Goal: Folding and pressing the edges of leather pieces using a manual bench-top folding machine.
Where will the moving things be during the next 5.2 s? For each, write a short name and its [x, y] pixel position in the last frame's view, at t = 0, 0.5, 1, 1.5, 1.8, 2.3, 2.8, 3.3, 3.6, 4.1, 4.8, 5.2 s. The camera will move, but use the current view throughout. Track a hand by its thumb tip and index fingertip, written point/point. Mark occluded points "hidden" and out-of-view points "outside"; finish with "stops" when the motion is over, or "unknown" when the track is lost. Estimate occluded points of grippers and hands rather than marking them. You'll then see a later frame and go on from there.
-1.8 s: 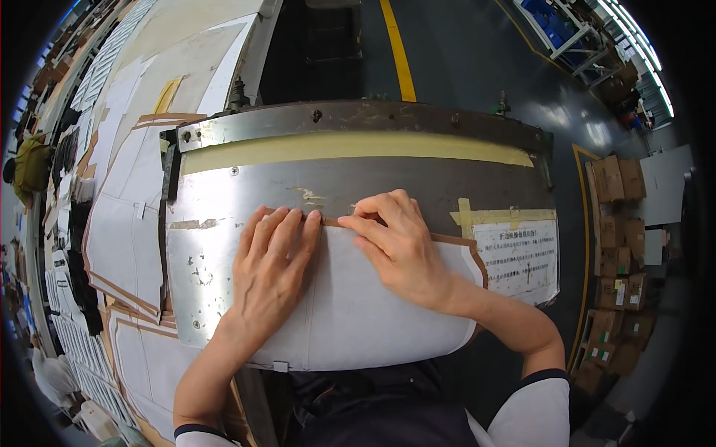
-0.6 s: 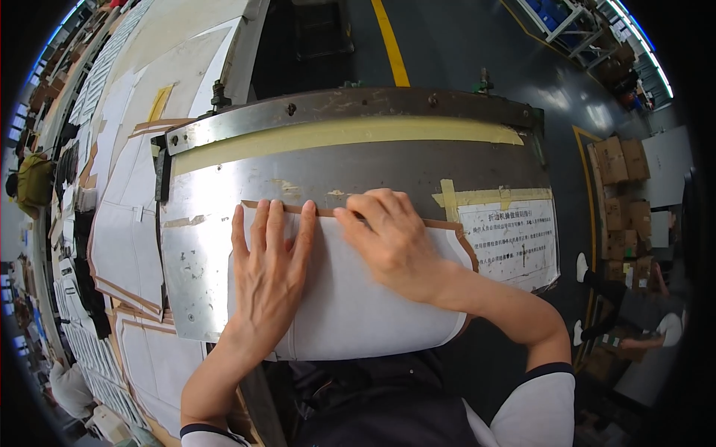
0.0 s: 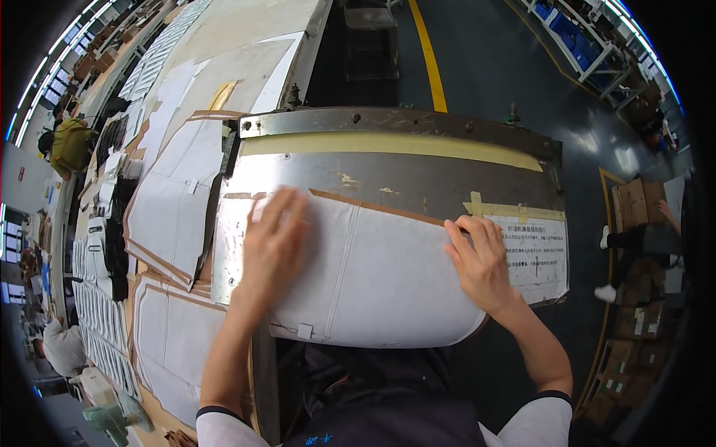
white leather panel with brown edges: [375, 277] [373, 276] [382, 281] [339, 307] [233, 260] [174, 183] [176, 192] stops
white leather panel with brown edges: [173, 341] [173, 341] [173, 341] [173, 341] [173, 341] [173, 341] [173, 341] [183, 363] [185, 368] [183, 371] [259, 209] [379, 260]
left hand: [297, 227]/[304, 199] [280, 204]/[271, 183] [355, 232]/[353, 199] [253, 270]/[243, 261] [185, 315]/[187, 313] [174, 244]/[177, 246] [191, 329]/[188, 319] [239, 411]/[218, 410] [230, 417]/[219, 416] [250, 408]/[243, 407] [106, 286]/[114, 235] [279, 293]/[276, 283]
right hand: [448, 250]/[450, 225] [446, 246]/[449, 223] [445, 343]/[468, 321] [450, 351]/[456, 333] [312, 215]/[312, 170] [161, 192]/[143, 184] [252, 346]/[244, 342] [229, 360]/[215, 350] [231, 380]/[211, 375] [203, 358]/[194, 358] [575, 7]/outside [508, 210]/[493, 208]

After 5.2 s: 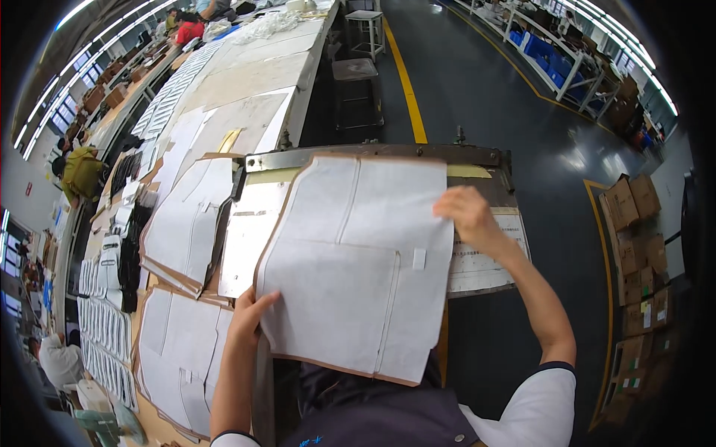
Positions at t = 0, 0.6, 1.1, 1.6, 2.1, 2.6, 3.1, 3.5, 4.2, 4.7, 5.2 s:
white leather panel with brown edges: [356, 263] [363, 254] [356, 247] [359, 247] [357, 245] [366, 251] [365, 247] [362, 246] [358, 245] stops
left hand: [275, 291]/[274, 287] [355, 207]/[355, 181] [344, 195]/[342, 172] [345, 186]/[341, 167] [340, 184]/[342, 165] [335, 179]/[337, 164] [337, 180]/[339, 165] [329, 187]/[324, 171] [341, 195]/[333, 171] [346, 193]/[345, 171] [346, 200]/[345, 178]
right hand: [457, 210]/[442, 209] [376, 216]/[374, 191] [371, 199]/[363, 178] [363, 193]/[364, 172] [362, 194]/[369, 166] [380, 201]/[392, 172] [376, 191]/[389, 165] [385, 188]/[392, 165] [377, 198]/[388, 170] [380, 195]/[389, 170] [380, 204]/[385, 175]

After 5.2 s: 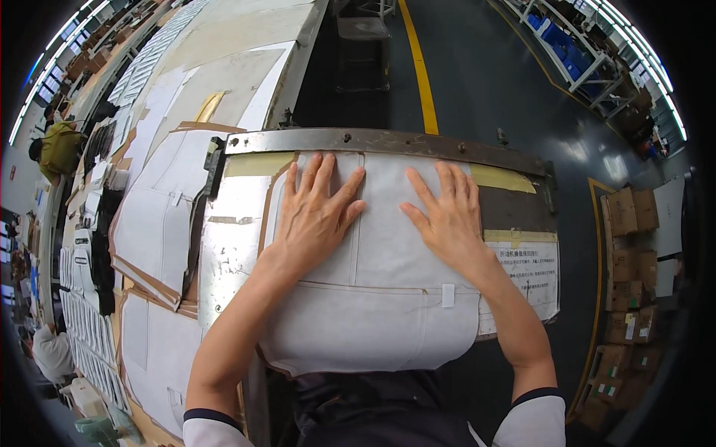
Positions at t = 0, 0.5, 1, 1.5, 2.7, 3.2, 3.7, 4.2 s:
white leather panel with brown edges: [375, 268] [374, 269] [375, 268] [371, 267] [370, 299] [373, 299] [374, 296] [365, 298]
left hand: [361, 204]/[360, 172] [356, 201]/[359, 172] [351, 206]/[358, 175] [357, 206]/[360, 174] [344, 278]/[352, 241] [352, 260]/[363, 225] [335, 263]/[351, 232] [318, 261]/[319, 226]
right hand: [403, 210]/[413, 173] [403, 209]/[413, 174] [403, 215]/[412, 178] [404, 215]/[412, 178] [416, 289]/[423, 253] [391, 248]/[379, 223] [485, 265]/[482, 245] [373, 245]/[356, 217]

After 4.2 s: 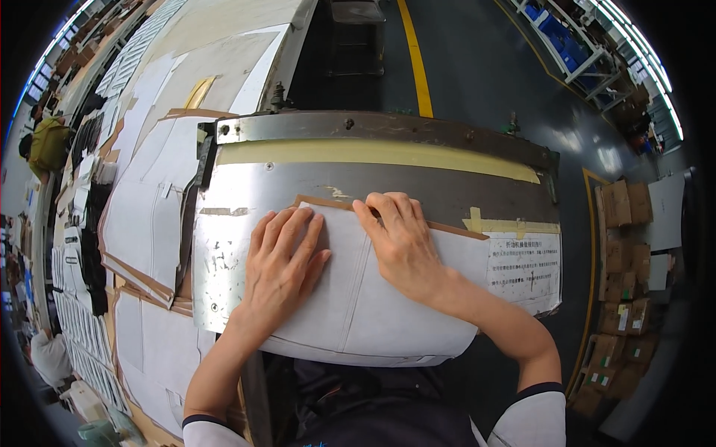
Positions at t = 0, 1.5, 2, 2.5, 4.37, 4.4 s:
white leather panel with brown edges: [369, 291] [371, 290] [368, 289] [366, 284] [397, 256] [395, 255]
left hand: [318, 252]/[319, 215] [330, 237]/[353, 202] [330, 235]/[357, 200] [219, 276]/[202, 250] [392, 185]/[388, 150] [392, 182]/[387, 149]
right hand: [375, 234]/[359, 205] [403, 237]/[393, 209] [389, 230]/[383, 207] [383, 224]/[386, 203] [402, 207]/[404, 173] [402, 202]/[404, 168]

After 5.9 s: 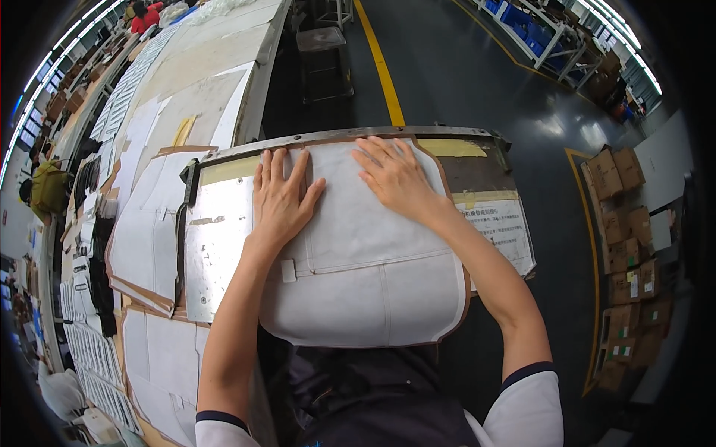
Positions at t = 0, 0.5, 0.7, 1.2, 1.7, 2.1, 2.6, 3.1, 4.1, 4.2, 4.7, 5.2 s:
white leather panel with brown edges: [360, 246] [361, 243] [367, 243] [365, 244] [357, 241] [354, 242] [351, 246] [348, 248] [347, 241] stops
right hand: [360, 177]/[355, 154] [378, 180]/[386, 153] [368, 189]/[385, 158] [367, 189]/[383, 160] [371, 188]/[381, 155] [371, 187]/[380, 152] [370, 191]/[377, 154] [372, 191]/[376, 155] [368, 198]/[374, 160] stops

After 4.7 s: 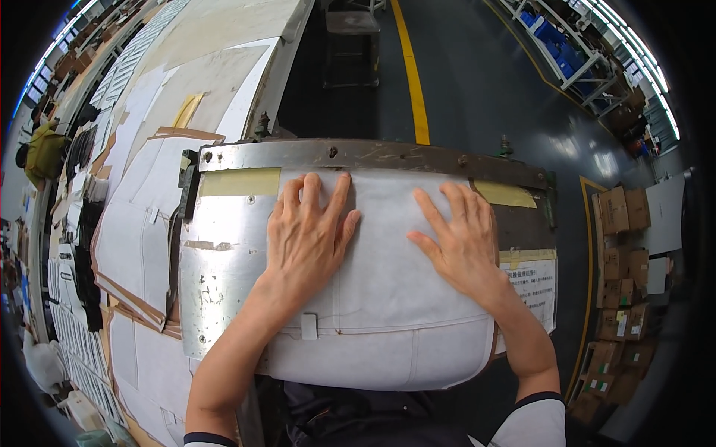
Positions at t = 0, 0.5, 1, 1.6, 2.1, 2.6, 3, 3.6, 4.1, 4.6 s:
white leather panel with brown edges: [380, 288] [384, 289] [381, 288] [378, 287] [377, 287] [379, 292] [382, 293] [374, 341] [358, 341] [361, 336]
left hand: [352, 213]/[343, 177] [346, 216]/[338, 181] [348, 227]/[335, 187] [345, 221]/[338, 185] [345, 225]/[339, 187] [344, 225]/[338, 188] [343, 219]/[334, 186] [319, 309]/[316, 281] [313, 308]/[290, 267] [308, 305]/[292, 264]
right hand: [410, 237]/[420, 195] [409, 234]/[418, 193] [412, 232]/[419, 192] [412, 232]/[419, 194] [415, 235]/[422, 196] [414, 234]/[421, 197] [413, 228]/[422, 193] [360, 290]/[361, 259] [316, 271]/[301, 250] [308, 280]/[293, 252]

